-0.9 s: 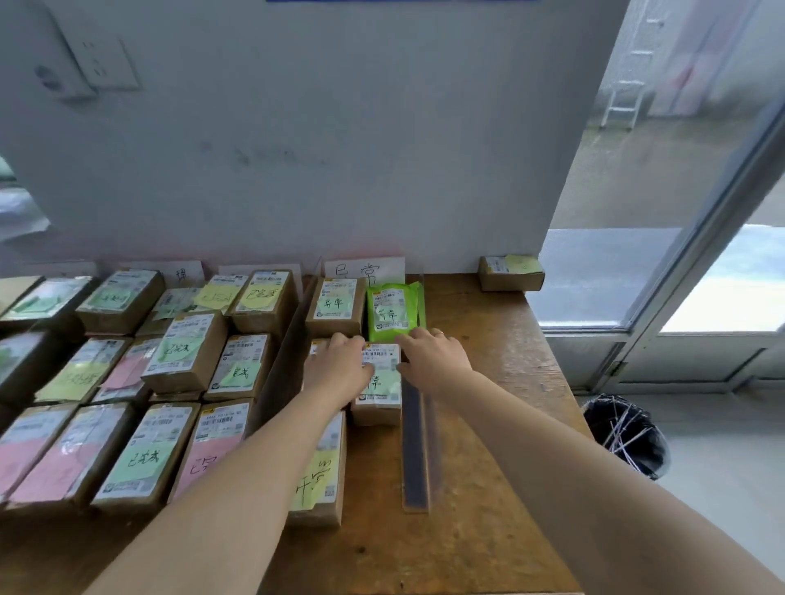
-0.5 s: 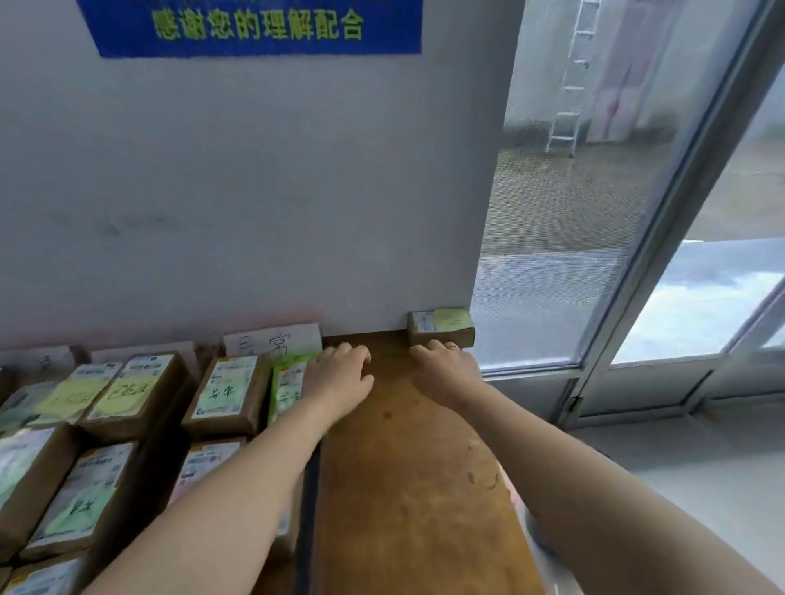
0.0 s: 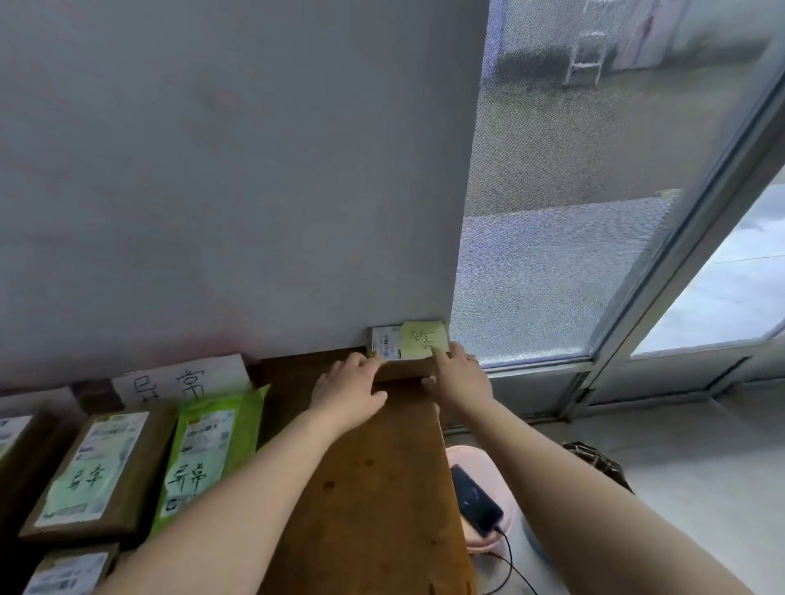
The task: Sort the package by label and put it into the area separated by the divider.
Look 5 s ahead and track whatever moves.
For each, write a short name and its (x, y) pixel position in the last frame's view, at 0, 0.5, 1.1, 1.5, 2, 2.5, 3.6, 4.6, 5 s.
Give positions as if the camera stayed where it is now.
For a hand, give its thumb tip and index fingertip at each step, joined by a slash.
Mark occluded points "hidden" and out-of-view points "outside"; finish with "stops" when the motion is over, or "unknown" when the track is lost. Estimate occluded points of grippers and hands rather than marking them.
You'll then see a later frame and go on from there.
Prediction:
cardboard box with yellow sticky note: (408, 347) (409, 347) (324, 376) outside outside outside outside outside outside
left hand: (386, 386)/(383, 350) (392, 380)/(388, 345) (281, 364)/(267, 345) outside/(7, 545) outside outside outside outside outside
right hand: (426, 376)/(435, 355) (427, 339)/(445, 337) (351, 379)/(381, 336) outside outside outside outside outside outside

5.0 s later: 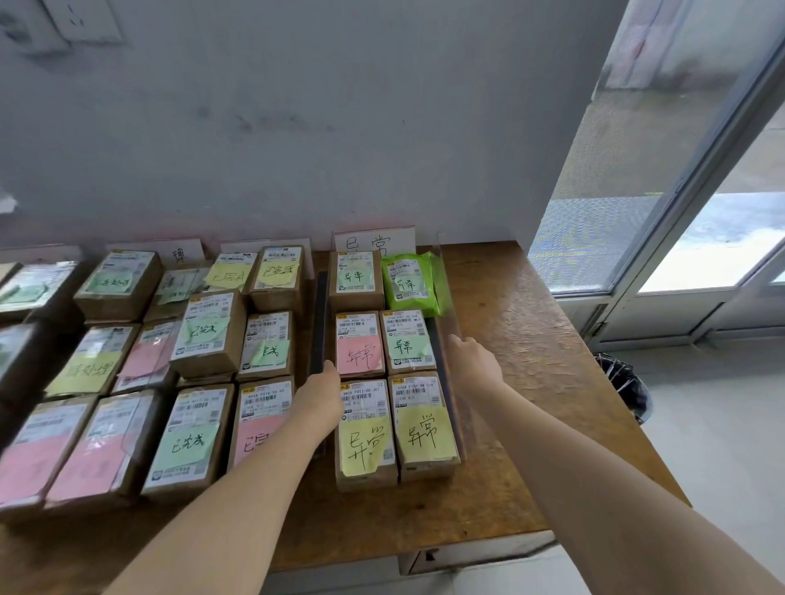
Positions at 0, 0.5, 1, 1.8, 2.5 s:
left hand: (337, 396)/(324, 350) (351, 390)/(345, 356) (305, 344)/(301, 315) (264, 297)/(268, 270) (267, 294)/(274, 270)
right hand: (466, 365)/(455, 354) (462, 355)/(452, 341) (398, 314)/(393, 306) (329, 298)/(332, 285) (321, 295)/(330, 273)

